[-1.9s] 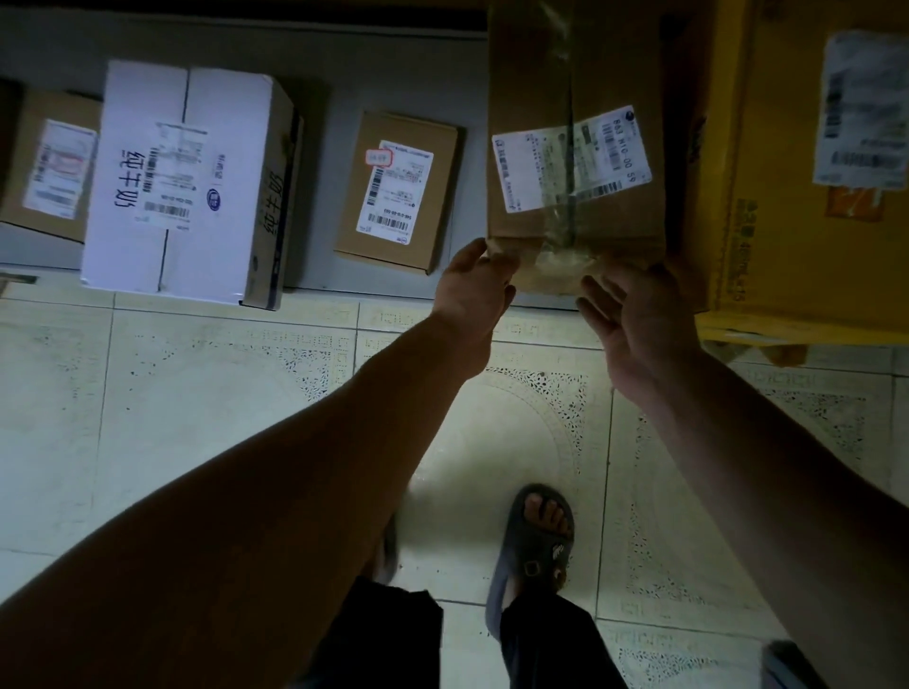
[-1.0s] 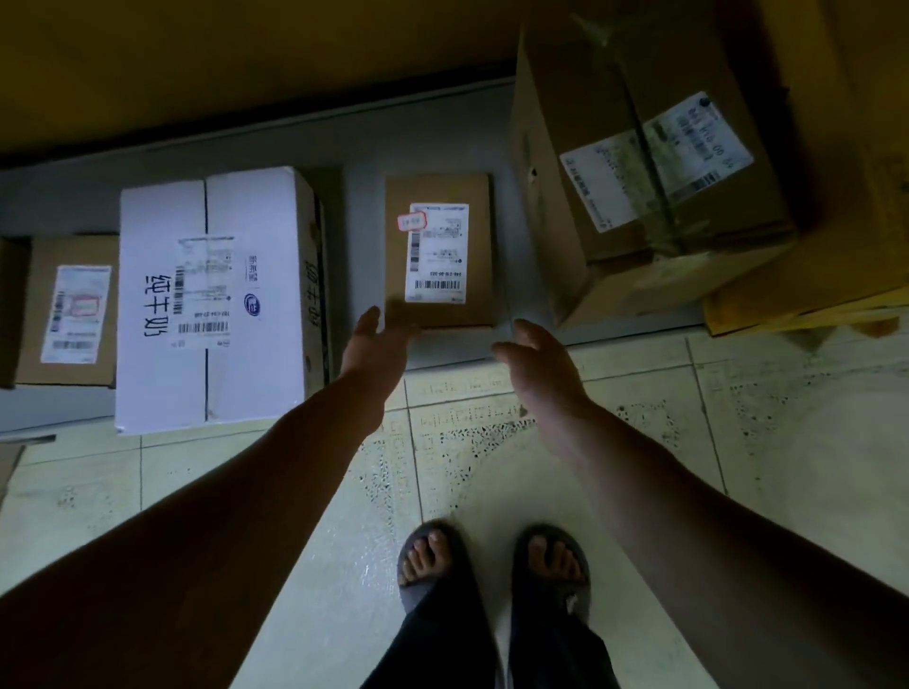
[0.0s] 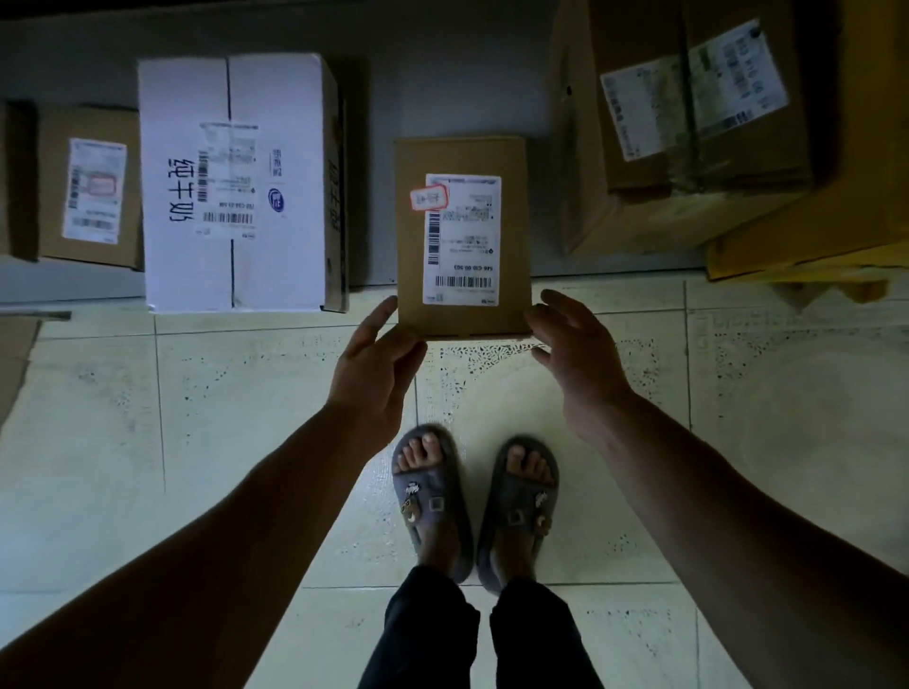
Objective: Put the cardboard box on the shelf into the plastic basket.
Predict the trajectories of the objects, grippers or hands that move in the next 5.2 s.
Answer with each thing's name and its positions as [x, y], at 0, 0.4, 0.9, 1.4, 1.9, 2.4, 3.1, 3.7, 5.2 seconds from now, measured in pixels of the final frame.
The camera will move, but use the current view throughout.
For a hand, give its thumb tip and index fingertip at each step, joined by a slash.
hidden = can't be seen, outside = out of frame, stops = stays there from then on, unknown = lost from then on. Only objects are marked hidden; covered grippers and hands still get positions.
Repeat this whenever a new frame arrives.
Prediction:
flat brown cardboard box with red sticker on label edge: [463, 237] [487, 246] [516, 247] [523, 270] [641, 394] outside outside outside outside
left hand: [413, 334]/[402, 299] [415, 386]/[409, 328] [428, 425]/[420, 349] [486, 410]/[475, 351] [549, 464]/[561, 385] outside outside outside outside
right hand: [523, 309]/[533, 292] [537, 288]/[513, 270] [579, 312]/[554, 280] [555, 359]/[546, 329] [894, 456]/[835, 386] outside outside outside outside

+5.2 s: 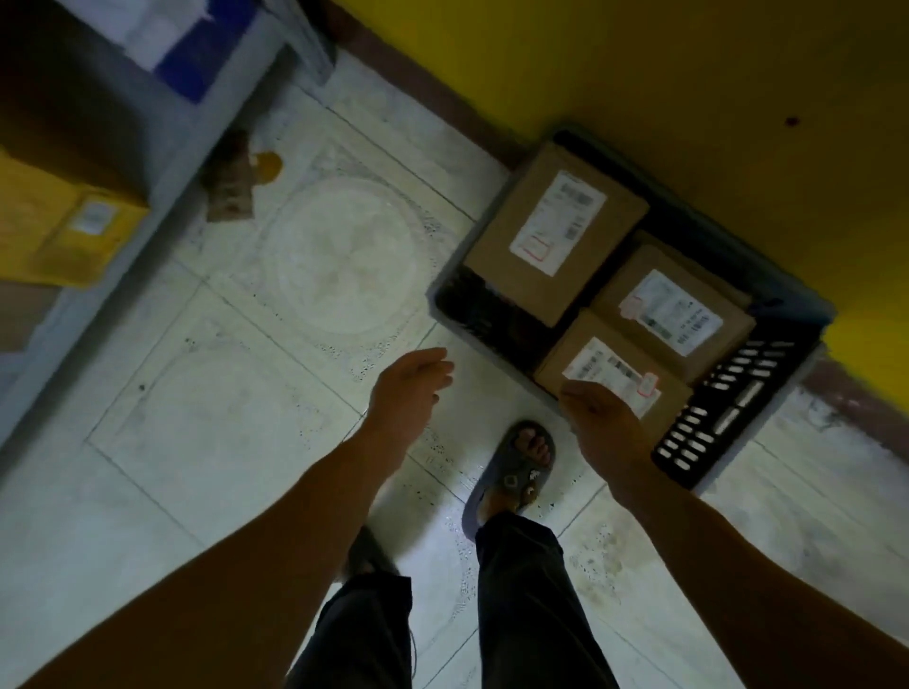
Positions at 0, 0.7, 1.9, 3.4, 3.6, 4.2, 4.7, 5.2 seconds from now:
left hand: [441, 374]/[450, 359] outside outside outside outside outside outside outside
right hand: [567, 397]/[559, 397] outside outside outside outside outside outside outside

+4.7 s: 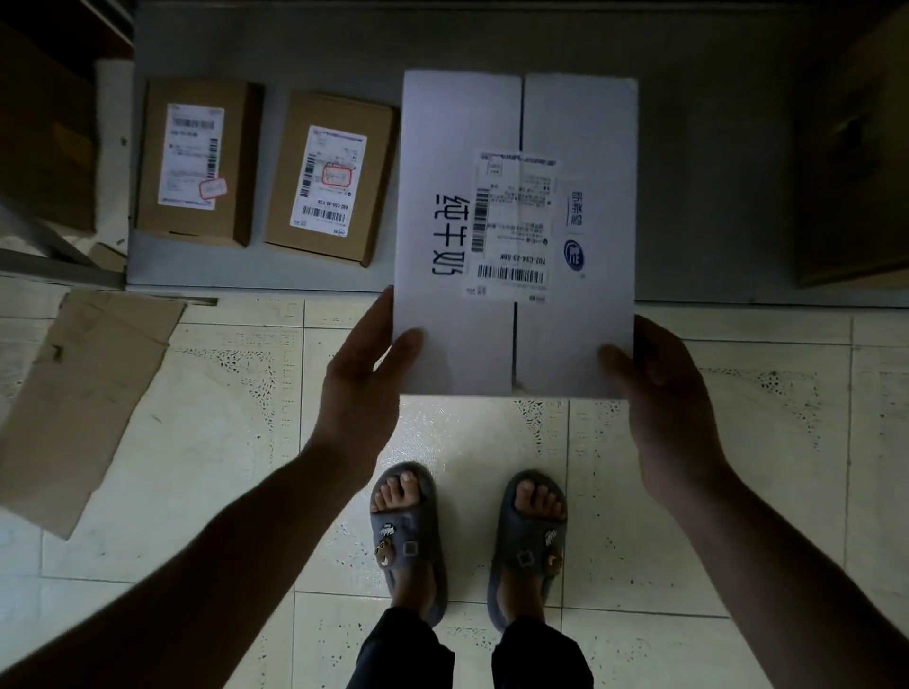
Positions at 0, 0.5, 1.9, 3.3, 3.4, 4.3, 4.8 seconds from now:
white milk carton box: [516, 234] [537, 173] [523, 167] stops
flat brown cardboard box with red sticker mid-label: [331, 178] [331, 178] [331, 178] [300, 300] [288, 300] [277, 262] [316, 362]
left hand: [416, 335]/[410, 282] [448, 256]/[458, 215] [223, 339]/[235, 320] [230, 395]/[241, 358] [211, 404]/[229, 361] [145, 423]/[205, 371] [163, 416]/[211, 366]
right hand: [602, 349]/[609, 313] [610, 254]/[610, 229] [361, 352]/[373, 320] [325, 379]/[333, 360] [311, 393]/[314, 368] [267, 429]/[287, 387] [441, 427]/[447, 402]

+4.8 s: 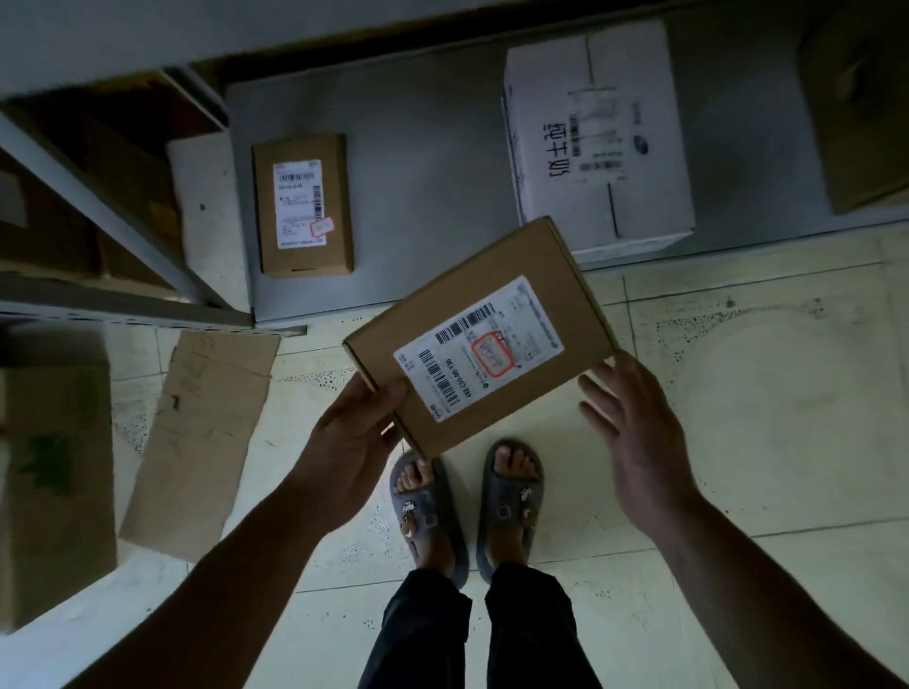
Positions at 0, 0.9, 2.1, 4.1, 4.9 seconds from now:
flat brown cardboard box with red sticker mid-label: [480, 338] outside outside outside outside
left hand: [401, 389]/[412, 352] outside outside outside outside
right hand: [609, 362]/[601, 346] outside outside outside outside

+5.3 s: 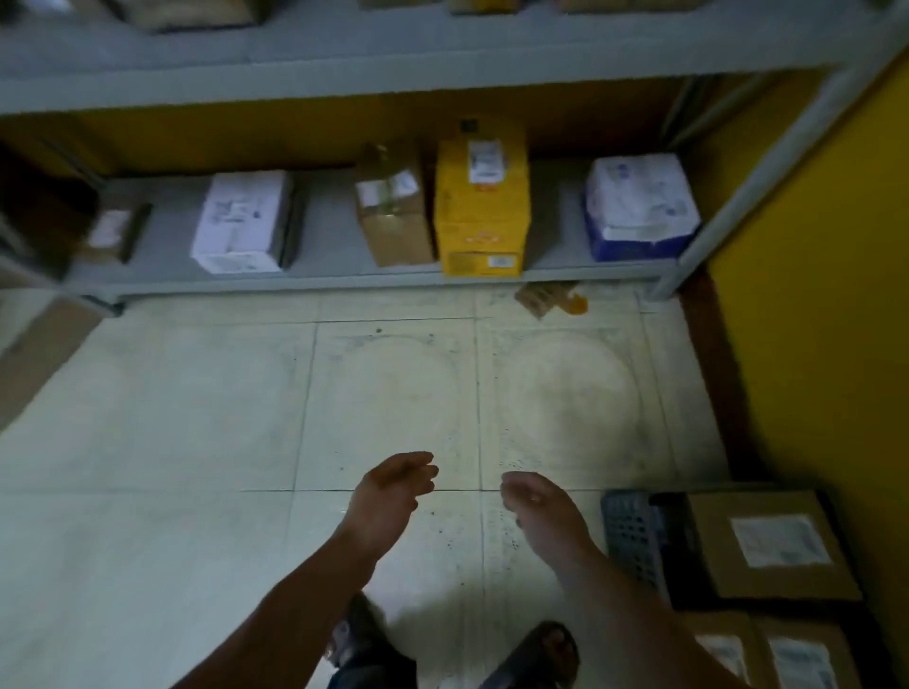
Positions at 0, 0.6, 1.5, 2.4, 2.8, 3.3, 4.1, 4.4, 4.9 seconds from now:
flat brown cardboard box with red sticker on label corner: [112, 232] [112, 232] [112, 232] [112, 232] [112, 232] [109, 237] [82, 276] [51, 268] [25, 256]
left hand: [431, 473]/[440, 459] [27, 461]/[49, 447] outside outside [28, 252]/[36, 249] [60, 250]/[70, 247] [10, 292]/[20, 284] outside outside
right hand: [502, 488]/[497, 477] [129, 463]/[132, 464] [32, 307]/[36, 309] [8, 275]/[23, 287] [47, 265]/[47, 263] [70, 255]/[82, 249] [58, 291]/[70, 284] [20, 265]/[35, 261] outside/[7, 253]

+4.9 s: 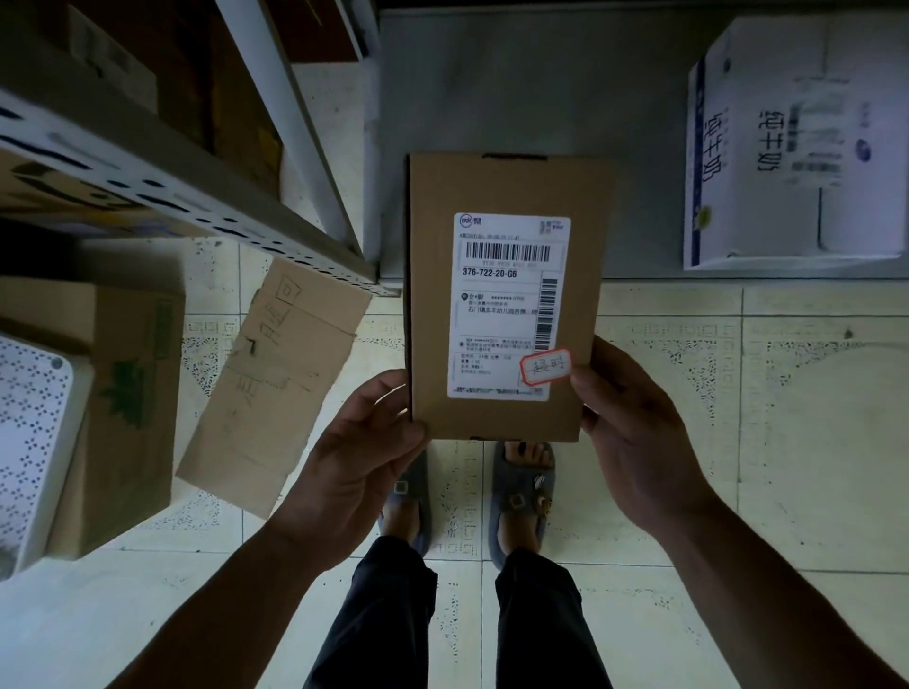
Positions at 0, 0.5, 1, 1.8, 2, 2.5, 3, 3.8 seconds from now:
flat brown cardboard box with red sticker on label corner: [506, 297] [552, 320] [718, 471] outside outside outside outside outside
left hand: [422, 436]/[426, 380] [484, 427]/[474, 371] [652, 483]/[663, 418] outside outside outside outside outside
right hand: [575, 373]/[557, 331] [592, 434]/[590, 394] outside/[896, 527] outside outside outside outside outside

